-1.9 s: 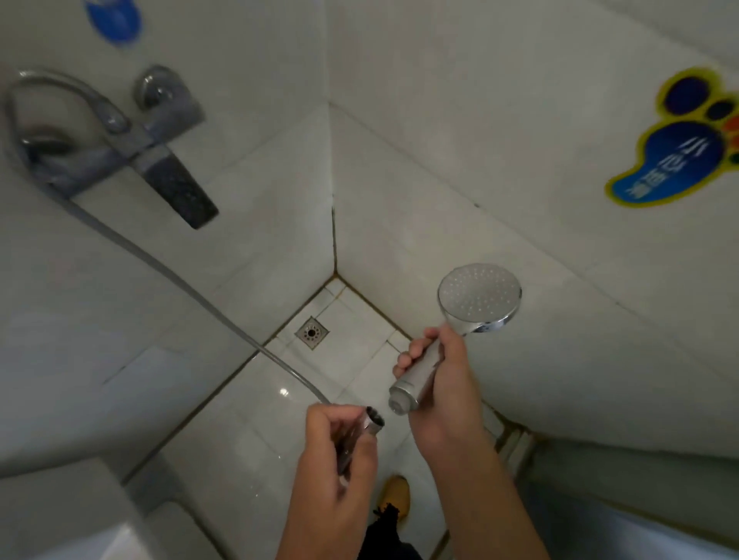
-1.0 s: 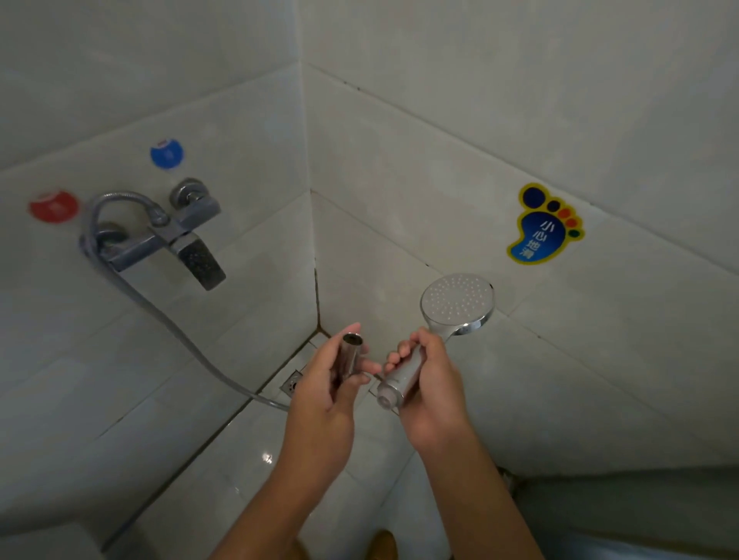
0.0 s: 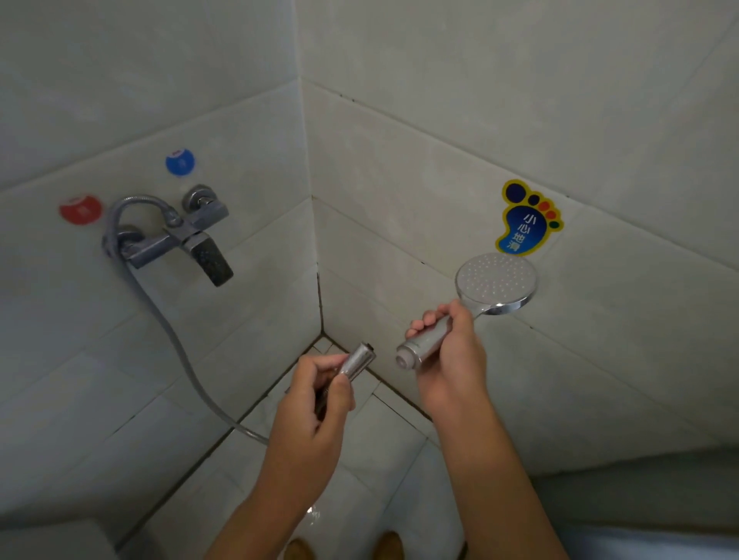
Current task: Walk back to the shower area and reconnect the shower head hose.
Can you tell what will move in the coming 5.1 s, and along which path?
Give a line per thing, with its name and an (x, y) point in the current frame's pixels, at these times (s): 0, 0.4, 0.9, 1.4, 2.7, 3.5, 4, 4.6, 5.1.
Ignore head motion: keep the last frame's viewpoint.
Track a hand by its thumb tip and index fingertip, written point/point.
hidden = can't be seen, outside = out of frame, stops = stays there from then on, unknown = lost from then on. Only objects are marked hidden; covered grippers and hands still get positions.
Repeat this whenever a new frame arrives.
chrome handheld shower head: (475, 307) (501, 309) (517, 306) (512, 308) (499, 314) (497, 320) (494, 318) (491, 315) (487, 314)
flexible metal shower hose: (212, 406) (229, 382) (219, 414) (222, 405) (222, 403) (215, 416) (218, 401) (217, 404) (222, 394)
left hand: (346, 377)/(358, 366) (355, 411)/(365, 403) (358, 412)/(373, 413) (361, 413)/(373, 413) (355, 418)/(365, 411) (366, 420)/(376, 420) (383, 420)/(367, 387) (375, 415)/(371, 392) (369, 404)/(367, 394)
right hand: (444, 298)/(439, 309) (460, 304)/(455, 310) (469, 308)/(460, 312) (463, 311)/(454, 314) (457, 315)/(445, 319) (452, 322)/(442, 330) (450, 317)/(439, 324) stops

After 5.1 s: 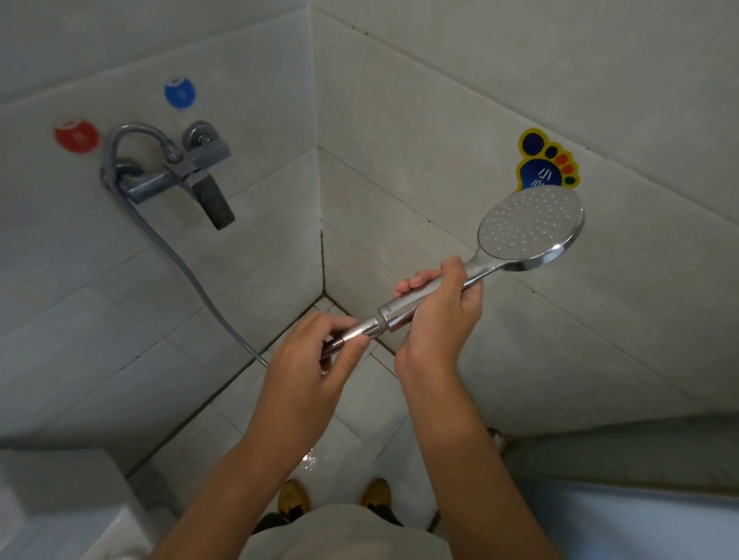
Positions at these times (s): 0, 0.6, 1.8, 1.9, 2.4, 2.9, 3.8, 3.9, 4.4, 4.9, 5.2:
chrome handheld shower head: (492, 259) (490, 255) (485, 262) (485, 262) (489, 266) (488, 268) (483, 267) (483, 267) (481, 265) (486, 271) (488, 275)
flexible metal shower hose: (219, 318) (215, 315) (208, 325) (209, 325) (210, 327) (208, 329) (206, 328) (206, 328) (209, 330) (206, 338) (207, 340)
left hand: (366, 338)/(365, 330) (363, 331)/(366, 326) (365, 339)/(363, 331) (363, 339)/(363, 335) (374, 358)/(362, 331) (369, 354)/(358, 331) (365, 348)/(357, 328) (366, 351)/(356, 327) (361, 345)/(361, 341) (371, 357)/(363, 330) (373, 367)/(359, 344)
right hand: (450, 259)/(438, 267) (449, 255)/(439, 258) (443, 263)/(432, 268) (443, 263)/(433, 268) (448, 265)/(436, 272) (447, 267)/(436, 272) (444, 267)/(432, 269) (443, 268)/(432, 271) (442, 267)/(430, 275) (445, 271)/(435, 279) (447, 275)/(434, 280)

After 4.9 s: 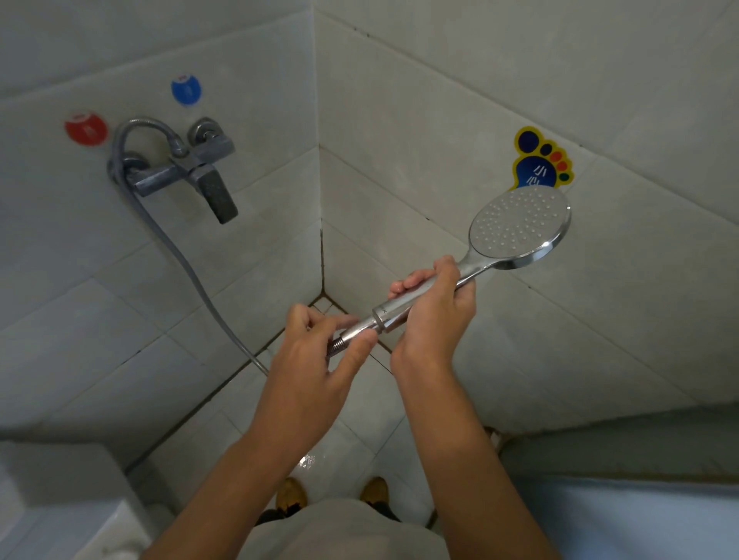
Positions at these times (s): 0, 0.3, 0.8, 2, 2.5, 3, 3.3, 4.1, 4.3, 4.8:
chrome handheld shower head: (483, 257) (484, 261) (484, 260) (485, 262) (483, 258) (484, 251) (483, 254) (475, 246) (469, 245) (486, 262)
left hand: (373, 335)/(364, 313) (375, 347)/(361, 327) (369, 336)/(361, 326) (378, 339)/(366, 317) (370, 327)/(365, 315) (368, 321)/(374, 337) (374, 330)/(366, 311) (369, 325)/(371, 336) (367, 325)/(388, 351) (401, 342)/(390, 351)
right hand: (443, 258)/(433, 265) (445, 261)/(433, 267) (445, 261)/(434, 265) (447, 261)/(436, 263) (446, 257)/(434, 261) (445, 253)/(434, 259) (446, 253)/(433, 258) (438, 251)/(423, 259) (432, 250)/(419, 264) (454, 267)/(440, 280)

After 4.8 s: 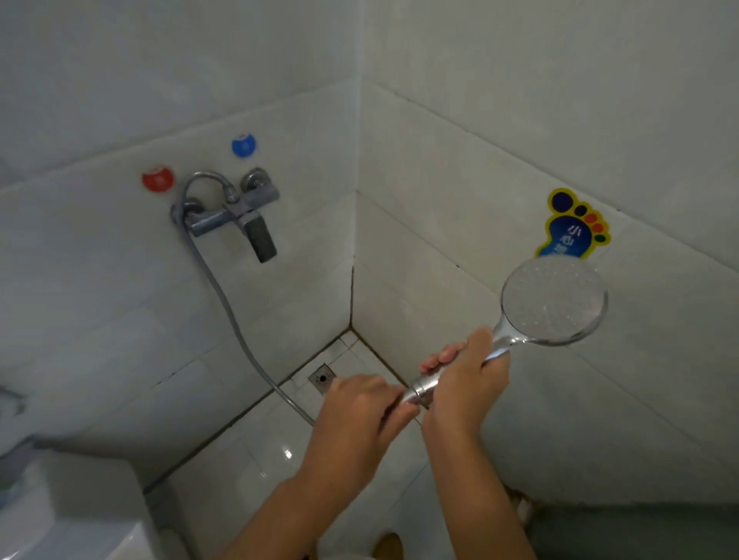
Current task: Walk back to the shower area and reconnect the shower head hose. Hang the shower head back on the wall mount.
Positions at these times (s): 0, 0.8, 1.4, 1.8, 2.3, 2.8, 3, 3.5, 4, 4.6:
chrome handheld shower head: (514, 329) (472, 298) (425, 283) (424, 280) (417, 293) (418, 292) (420, 298) (412, 291) (406, 289) (408, 299)
flexible metal shower hose: (249, 356) (272, 334) (259, 327) (261, 332) (263, 346) (265, 340) (264, 344) (250, 339) (258, 332) (251, 339)
left hand: (422, 405)/(410, 411) (411, 396)/(406, 401) (270, 260)/(269, 265) (270, 260)/(273, 273) stops
right hand: (481, 330)/(465, 343) (428, 315)/(436, 333) (402, 298)/(400, 312) (407, 300)/(404, 309) (404, 308)/(406, 318) (400, 303)/(401, 317) (406, 317)/(411, 325) (389, 308)/(392, 313) (385, 306)/(386, 311) (388, 308)/(391, 318)

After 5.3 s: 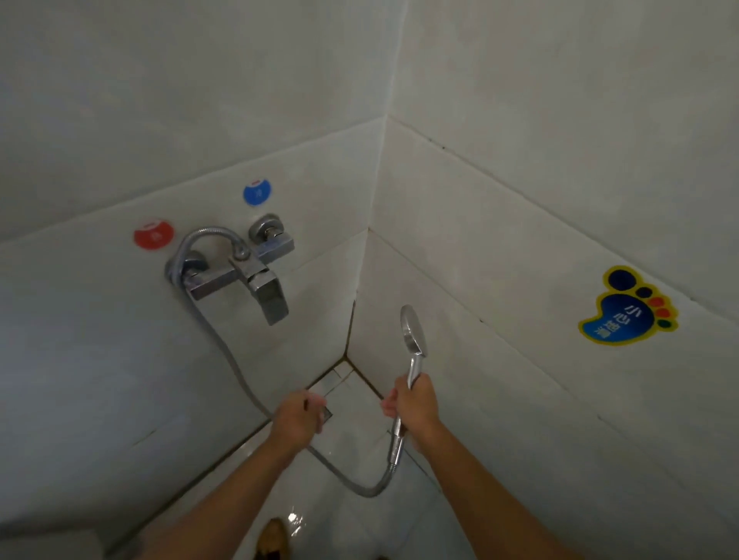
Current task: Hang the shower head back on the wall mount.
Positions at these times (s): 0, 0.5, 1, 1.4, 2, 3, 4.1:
chrome handheld shower head: (416, 356) (365, 348) (327, 280) (289, 144) hidden hidden hidden
flexible metal shower hose: (259, 406) (287, 460) (351, 492) (355, 409) (295, 158) hidden hidden
left hand: (310, 405)/(324, 412) (384, 415)/(393, 404) (354, 356)/(369, 337) (316, 229)/(321, 206) outside unknown
right hand: (401, 381)/(399, 385) (370, 381)/(360, 385) (342, 349)/(334, 337) (303, 228)/(291, 211) outside unknown

